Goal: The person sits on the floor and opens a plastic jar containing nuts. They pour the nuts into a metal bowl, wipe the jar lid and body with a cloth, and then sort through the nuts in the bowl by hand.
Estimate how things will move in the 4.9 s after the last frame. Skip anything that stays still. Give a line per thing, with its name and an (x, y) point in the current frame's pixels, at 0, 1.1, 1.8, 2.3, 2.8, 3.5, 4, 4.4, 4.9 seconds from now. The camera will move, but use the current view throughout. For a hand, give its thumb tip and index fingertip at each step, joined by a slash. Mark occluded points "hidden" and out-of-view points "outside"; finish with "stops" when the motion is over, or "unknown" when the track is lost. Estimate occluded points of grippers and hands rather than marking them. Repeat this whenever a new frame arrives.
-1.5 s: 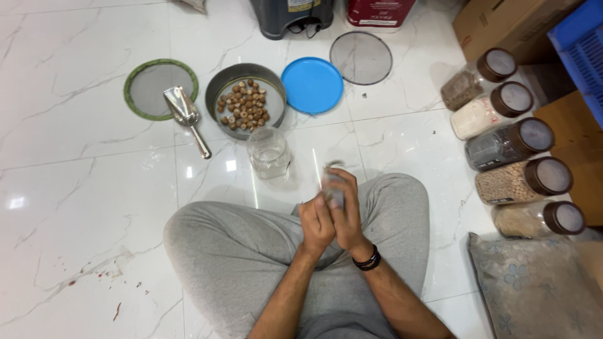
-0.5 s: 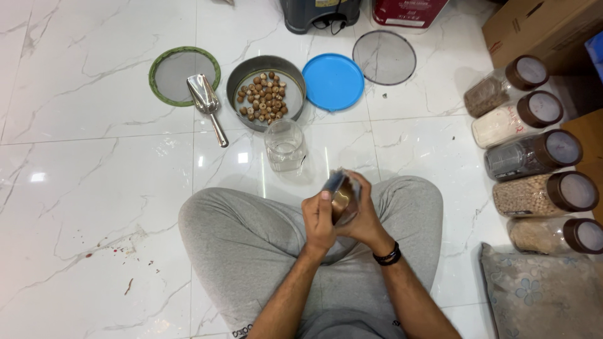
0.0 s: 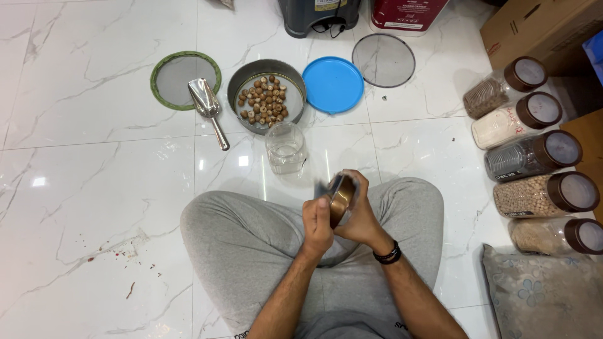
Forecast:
brown jar lid with clear top: (340, 200) (341, 202) (352, 210) (376, 197) (349, 199) (356, 201) (374, 193) (362, 190) (362, 205)
small blue-grey patterned cloth: (331, 186) (343, 190) (356, 197) (356, 184) (354, 187) (354, 172) (350, 182) (342, 182) (355, 172)
left hand: (325, 199)/(341, 214) (335, 185)/(344, 186) (348, 190)/(356, 193) (364, 203)/(362, 207) (344, 176)/(350, 191) (350, 187)/(353, 201) (363, 198)/(360, 210) (358, 199)/(358, 208) (355, 191)/(357, 203)
right hand: (323, 225)/(346, 173) (332, 222)/(340, 185) (339, 227)/(352, 184) (352, 225)/(365, 186) (342, 223)/(351, 183) (339, 219)/(360, 172) (341, 213)/(352, 184) (335, 224)/(341, 193) (345, 220)/(360, 185)

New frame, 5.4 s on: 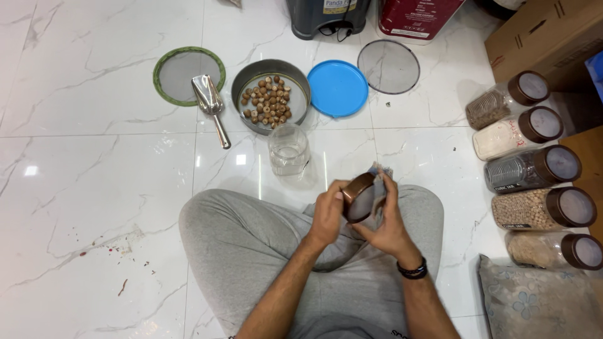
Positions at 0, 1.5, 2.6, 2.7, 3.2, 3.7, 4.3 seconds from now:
brown jar lid with clear top: (360, 198) (320, 195) (327, 202) (322, 204) (328, 202) (323, 199) (319, 198)
small blue-grey patterned cloth: (379, 184) (321, 214) (336, 207) (342, 206) (327, 203) (335, 192) (327, 189)
left hand: (338, 191)/(350, 190) (300, 178)/(336, 175) (303, 183)/(335, 180) (301, 183)/(333, 181) (307, 184)/(337, 186) (314, 188)/(330, 179) (305, 184)/(323, 175)
right hand: (351, 224)/(383, 170) (328, 230)/(317, 207) (351, 200)/(351, 191) (352, 198)/(354, 188) (337, 220)/(329, 211) (336, 222)/(325, 200) (336, 220)/(319, 194)

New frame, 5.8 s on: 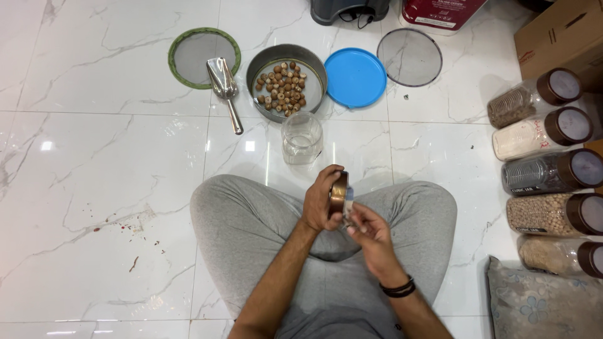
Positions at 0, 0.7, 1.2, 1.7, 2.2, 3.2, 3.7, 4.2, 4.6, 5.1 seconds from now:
brown jar lid with clear top: (339, 193) (325, 192) (336, 181) (368, 162) (390, 154) (388, 148) stops
small blue-grey patterned cloth: (349, 205) (333, 192) (344, 191) (399, 158) (381, 165) (345, 181) (320, 181) (329, 182) (302, 182) (310, 176)
empty clear plastic jar: (301, 138) (301, 138) (301, 138) (301, 138) (301, 138) (315, 178) (311, 187) (312, 190) (321, 189) (309, 186)
left hand: (343, 207)/(338, 170) (312, 174)/(335, 184) (334, 179)/(338, 160) (346, 147)/(364, 149) (358, 165)/(357, 154) (320, 193)/(299, 150) (316, 204)/(303, 160) (320, 208)/(306, 163) (307, 193)/(300, 161) (315, 206)/(301, 162)
right hand: (348, 228)/(351, 203) (355, 213)/(332, 199) (343, 214)/(342, 199) (388, 156)/(390, 152) (405, 148)/(407, 149) (348, 172)/(345, 168) (327, 170)/(318, 163) (335, 172)/(325, 158) (305, 177)/(299, 161) (317, 172)/(307, 162)

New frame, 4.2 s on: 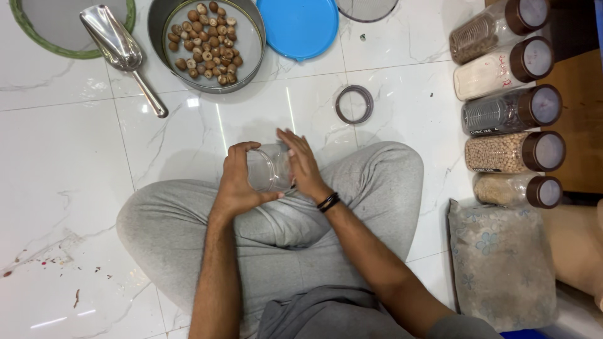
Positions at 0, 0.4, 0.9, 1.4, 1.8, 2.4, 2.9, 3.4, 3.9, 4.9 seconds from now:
small blue-grey patterned cloth: (287, 160) (255, 168) (264, 158) (289, 161) (278, 157) (259, 150) (243, 145) (261, 154) (271, 153) (249, 143)
empty clear plastic jar: (269, 169) (281, 164) (266, 165) (270, 165) (267, 161) (268, 155) (261, 157) (257, 156) (264, 158) (263, 152)
left hand: (282, 196)/(256, 144) (264, 178)/(247, 141) (275, 194)/(249, 143) (274, 192)/(251, 142) (275, 182)/(244, 137) (252, 147)/(229, 129) (248, 146)/(234, 130) (244, 144)/(233, 130) stops
right hand: (292, 148)/(279, 130) (257, 162)/(246, 143) (271, 153)/(258, 139) (284, 136)/(268, 131) (286, 132)/(273, 129) (262, 133)/(251, 123) (254, 136)/(240, 129) (265, 132)/(252, 127) (275, 138)/(272, 112) (260, 151)/(251, 132)

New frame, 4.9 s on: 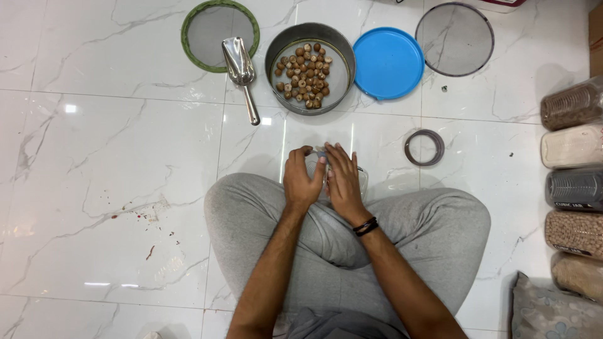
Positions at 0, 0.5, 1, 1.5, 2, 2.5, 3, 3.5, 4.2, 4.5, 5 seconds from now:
small blue-grey patterned cloth: (324, 162) (326, 163) (349, 163) (343, 171) (342, 147) (345, 151) (351, 144) (322, 159) (351, 145) (362, 139) (345, 135)
empty clear plastic jar: (332, 173) (331, 172) (330, 175) (329, 174) (330, 166) (330, 163) (334, 159) (340, 162) (336, 152) (331, 150) (330, 152)
left hand: (323, 159)/(310, 149) (311, 152)/(301, 149) (312, 150)/(303, 144) (307, 147)/(300, 143) (319, 160)/(305, 145) (305, 151)/(296, 154) (310, 152)/(293, 156) (311, 155)/(297, 160) (307, 148)/(295, 148) (302, 146)/(293, 155) (302, 145)/(295, 157)
right hand: (333, 171)/(327, 153) (332, 173)/(334, 152) (353, 170)/(356, 151) (348, 177)/(352, 155) (347, 152)/(341, 136) (353, 160)/(358, 139) (352, 153)/(358, 131) (327, 166)/(327, 141) (319, 170)/(315, 148) (353, 153)/(367, 134) (341, 150)/(344, 129)

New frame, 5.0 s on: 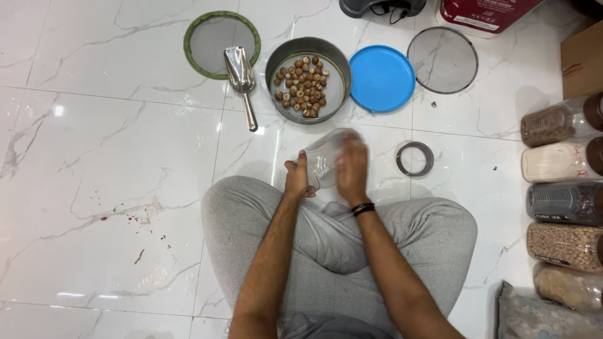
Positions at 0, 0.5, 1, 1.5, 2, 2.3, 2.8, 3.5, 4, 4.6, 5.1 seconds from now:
small blue-grey patterned cloth: (345, 143) (378, 145) (382, 152) (377, 147) (377, 186) (380, 169) (386, 182) (394, 199) (393, 193) (336, 172) (65, 240)
empty clear plastic jar: (329, 159) (341, 155) (337, 164) (334, 165) (344, 163) (351, 182) (341, 191) (341, 193) (349, 187) (284, 195) (69, 261)
left hand: (303, 151)/(294, 164) (305, 150)/(308, 142) (295, 154)/(316, 145) (296, 155)/(314, 145) (311, 170)/(302, 150) (344, 193)/(324, 156) (345, 221)/(348, 165) (351, 226)/(335, 163) (351, 216)/(335, 167) (254, 242)/(221, 191) (137, 254)/(17, 284)
right hand: (340, 157)/(343, 137) (382, 162)/(381, 150) (377, 180)/(385, 145) (370, 183)/(383, 140) (384, 178)/(376, 177) (382, 184)/(380, 166) (355, 169)/(341, 165) (403, 207)/(401, 198) (398, 196)/(393, 190) (333, 195)/(316, 169) (69, 273)/(46, 215)

